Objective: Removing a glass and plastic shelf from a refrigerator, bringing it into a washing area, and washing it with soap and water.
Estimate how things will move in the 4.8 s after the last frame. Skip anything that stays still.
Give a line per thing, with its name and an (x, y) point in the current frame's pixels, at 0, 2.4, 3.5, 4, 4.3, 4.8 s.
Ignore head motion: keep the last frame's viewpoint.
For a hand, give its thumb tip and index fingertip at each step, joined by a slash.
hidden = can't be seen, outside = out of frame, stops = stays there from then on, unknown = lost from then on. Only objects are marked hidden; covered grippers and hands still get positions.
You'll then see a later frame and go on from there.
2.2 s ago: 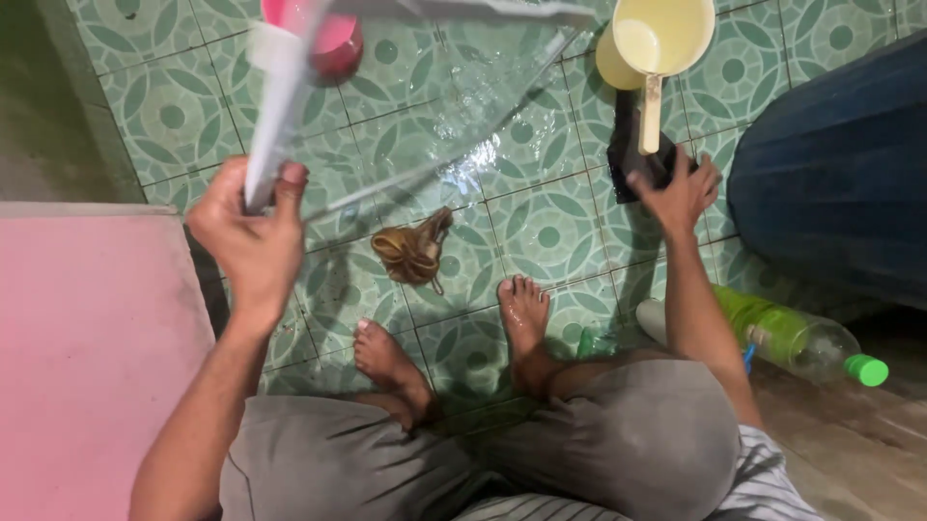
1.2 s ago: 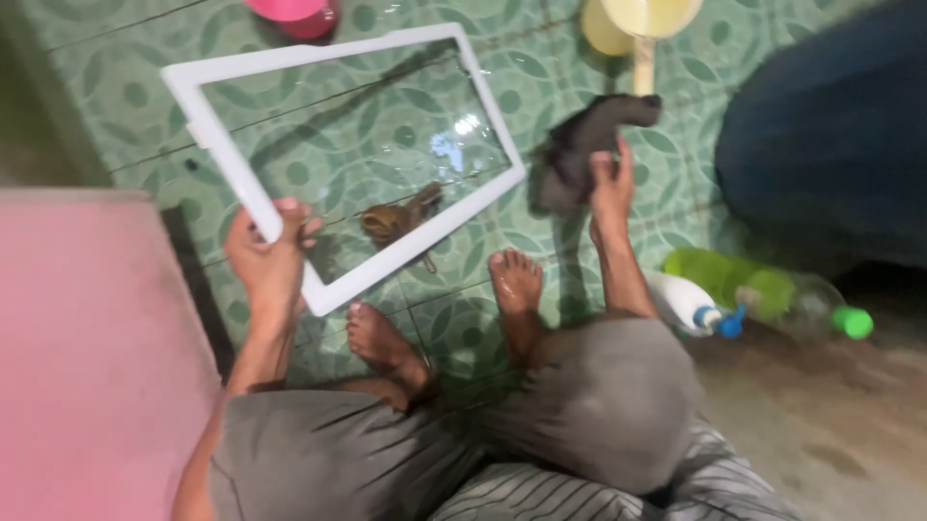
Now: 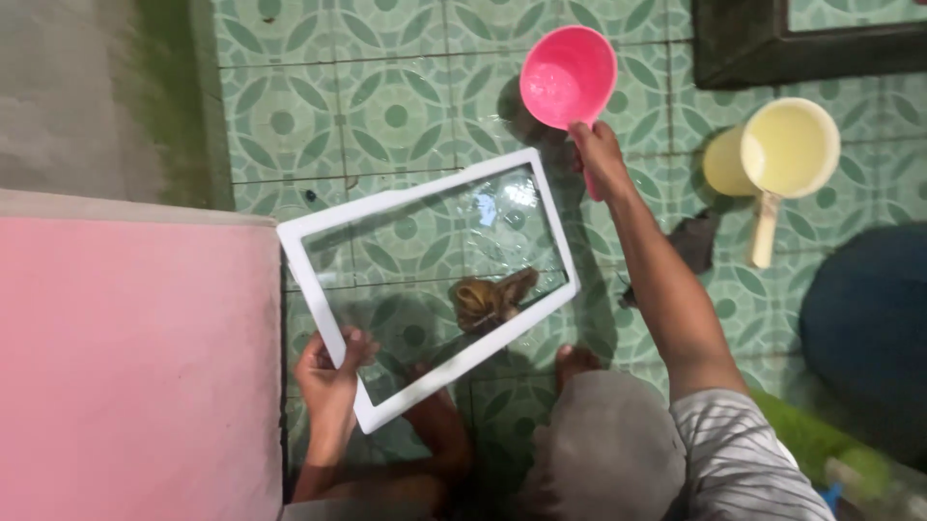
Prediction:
white-framed glass shelf: (432, 278) hidden (401, 231) (413, 211) (434, 233) (459, 252)
pink water dipper: (568, 80) outside (655, 248) stops
white soap bottle with blue pump: (775, 459) (775, 459) (775, 459) (753, 413) (703, 330) (686, 314)
right hand: (574, 122)/(574, 134) outside (669, 353)/(690, 349) (782, 417)/(805, 419) (735, 335)/(749, 325) (725, 303)/(714, 290)

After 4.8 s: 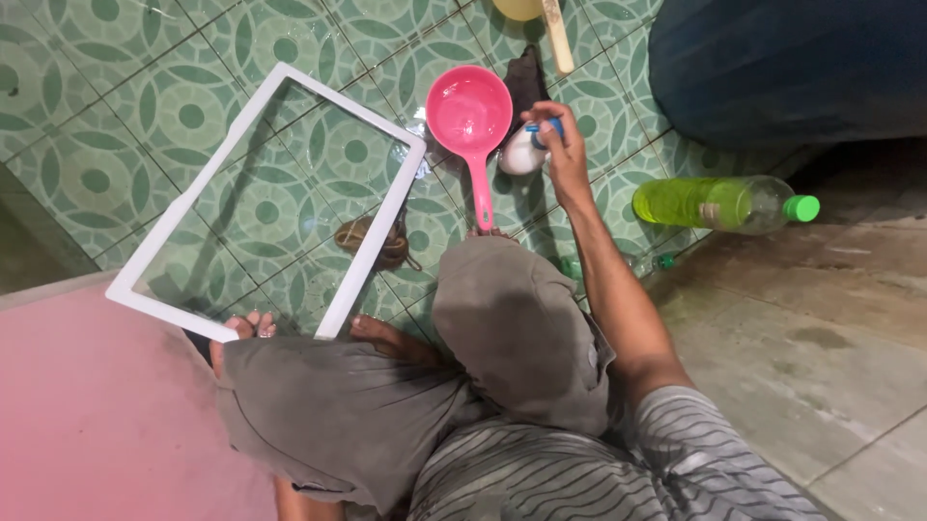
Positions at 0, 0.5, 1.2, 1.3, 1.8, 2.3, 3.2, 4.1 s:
white-framed glass shelf: (281, 207) (283, 201) (280, 198) (279, 201) (265, 214) (263, 212) (265, 209) (275, 214)
dark scrubbing cloth: (526, 87) (526, 87) (526, 87) (526, 87) (534, 88) (520, 101) (463, 110) (464, 113)
white soap bottle with blue pump: (524, 151) (529, 146) (563, 134) (586, 134) (613, 135) stops
left hand: (266, 319)/(280, 321) (243, 314)/(241, 311) (252, 299)/(249, 300) (250, 296)/(248, 298) (220, 310)/(218, 314) (215, 305)/(212, 309) (225, 300)/(225, 304) (250, 305)/(247, 307)
right hand: (541, 122)/(529, 115) (549, 120)/(541, 110) (617, 101)/(615, 98) (633, 102)/(637, 98) (513, 122)/(542, 109) (503, 109)/(515, 105) (463, 135)/(452, 112) (456, 129)/(450, 109)

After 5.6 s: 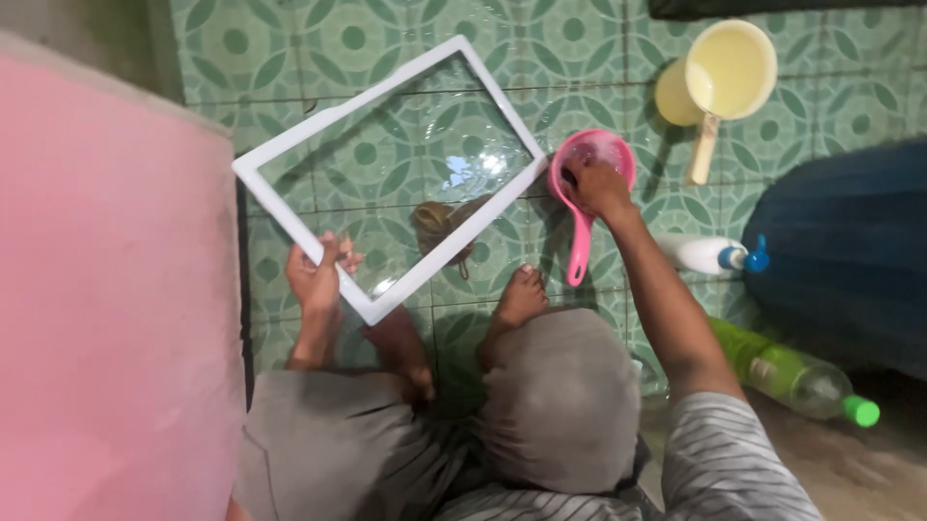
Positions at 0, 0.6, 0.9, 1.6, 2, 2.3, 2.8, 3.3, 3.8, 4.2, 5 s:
dark scrubbing cloth: (571, 174) (574, 175) (576, 173) (582, 170) (585, 168) (608, 158) (535, 159) (397, 237) (464, 129) (357, 147) (412, 70)
right hand: (562, 180)/(566, 163) (571, 179)/(574, 175) (567, 177)/(575, 176) (570, 187)/(567, 185) (570, 176)/(582, 162) (593, 152)/(604, 156) (530, 147)/(537, 146) (398, 264)/(399, 246) (445, 157)/(453, 143) (379, 194)/(349, 162) (406, 115)/(405, 81)

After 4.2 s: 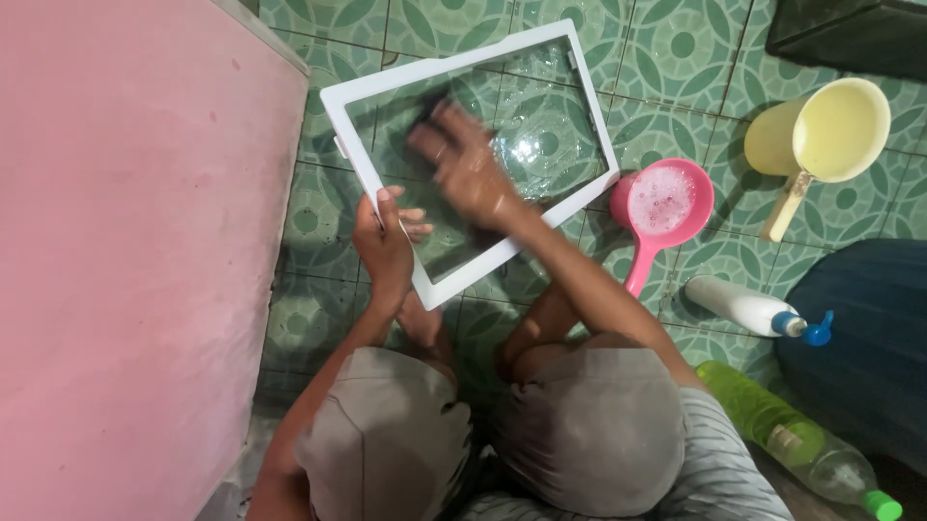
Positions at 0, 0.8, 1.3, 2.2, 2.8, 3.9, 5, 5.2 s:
white-framed glass shelf: (474, 152) (474, 154) (473, 156) (476, 159) (472, 150) (472, 152) (511, 75) (543, 60)
dark scrubbing cloth: (439, 116) (514, 44) (430, 212) (358, 96) (521, 189) (429, 234) hidden hidden
left hand: (384, 194)/(398, 193) (382, 197)/(397, 197) (381, 201)/(396, 201) (384, 203)/(390, 206) (386, 196)/(393, 195) (381, 198)/(389, 196) (445, 117)/(431, 102) (479, 112)/(475, 96)
right hand: (448, 171)/(427, 129) (494, 91)/(501, 54) (435, 257)/(422, 208) (377, 153)/(364, 99) (500, 229)/(510, 193) (439, 277)/(422, 231) (642, 190)/(649, 176) (643, 196)/(650, 183)

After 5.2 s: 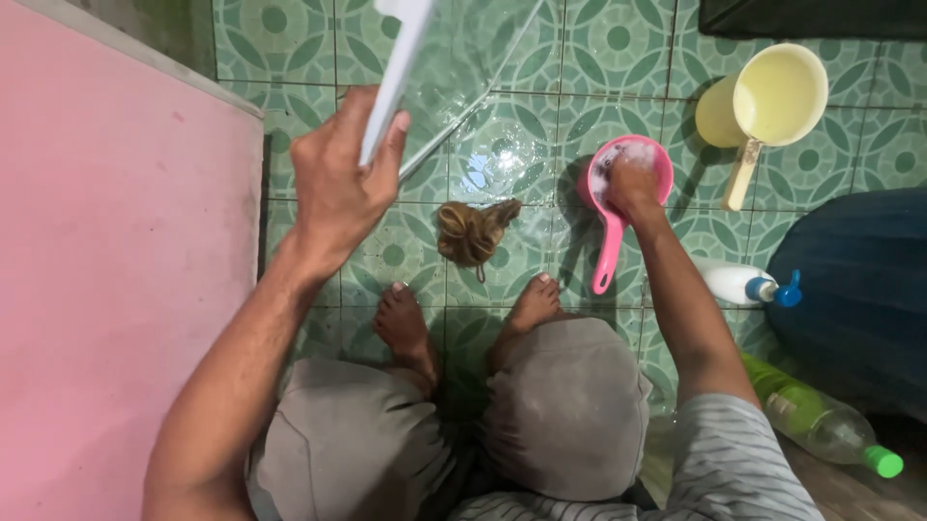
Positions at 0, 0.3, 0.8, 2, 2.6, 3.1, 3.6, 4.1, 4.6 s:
white-framed glass shelf: (449, 65) (504, 130) (436, 206) (376, 182) (377, 182) (375, 174) (389, 156) (402, 145) (414, 152)
dark scrubbing cloth: hidden (625, 172) (545, 162) (464, 179) (475, 189) (471, 184) (455, 195) (427, 202) (290, 157)
left hand: (401, 120)/(394, 106) (409, 183)/(427, 162) (349, 247)/(356, 245) (353, 265)/(320, 240) (352, 263)/(321, 241) (348, 255)/(318, 236) (361, 217)/(339, 201) (346, 211)/(359, 197) (365, 224)/(364, 211)
right hand: (611, 185)/(615, 171) (613, 170)/(627, 160) (549, 167)/(545, 144) (472, 202)/(466, 182) (480, 218)/(479, 196) (467, 228)/(466, 217) (463, 230)/(460, 216) (447, 236)/(439, 219) (311, 194)/(290, 172)

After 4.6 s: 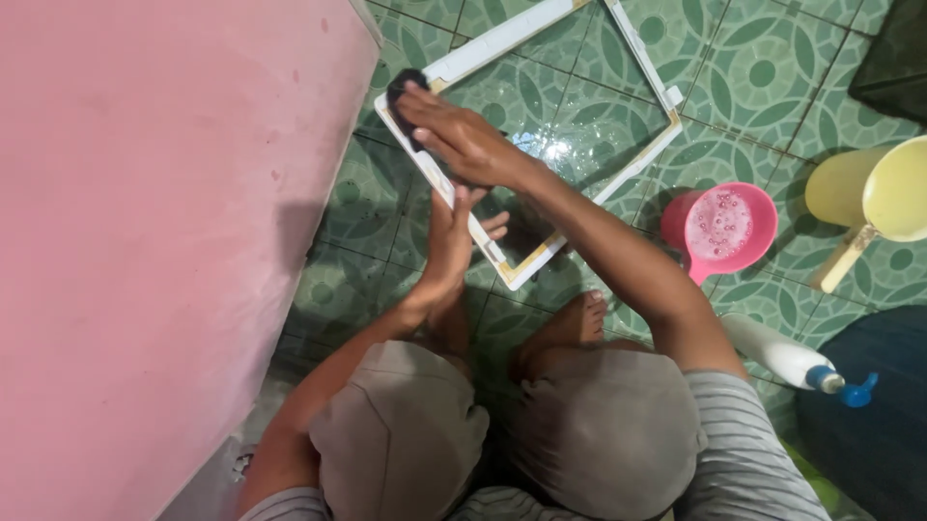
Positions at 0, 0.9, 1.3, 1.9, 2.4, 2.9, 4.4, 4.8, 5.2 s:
dark scrubbing cloth: (410, 98) (431, 115) (605, 7) (592, 117) (588, 215) hidden (729, 212) (601, 163) (631, 97)
left hand: (458, 190)/(454, 174) (471, 205)/(461, 190) (459, 209)/(453, 196) (458, 212)/(454, 197) (455, 201)/(449, 189) (451, 200)/(441, 188) (453, 200)/(444, 187) stops
right hand: (419, 144)/(402, 113) (447, 138)/(433, 107) (588, 25)/(591, 1) (583, 141)/(587, 108) (601, 204)/(602, 200) (691, 224)/(695, 224) (721, 216)/(736, 208) (605, 169)/(623, 143) (619, 99)/(634, 73)

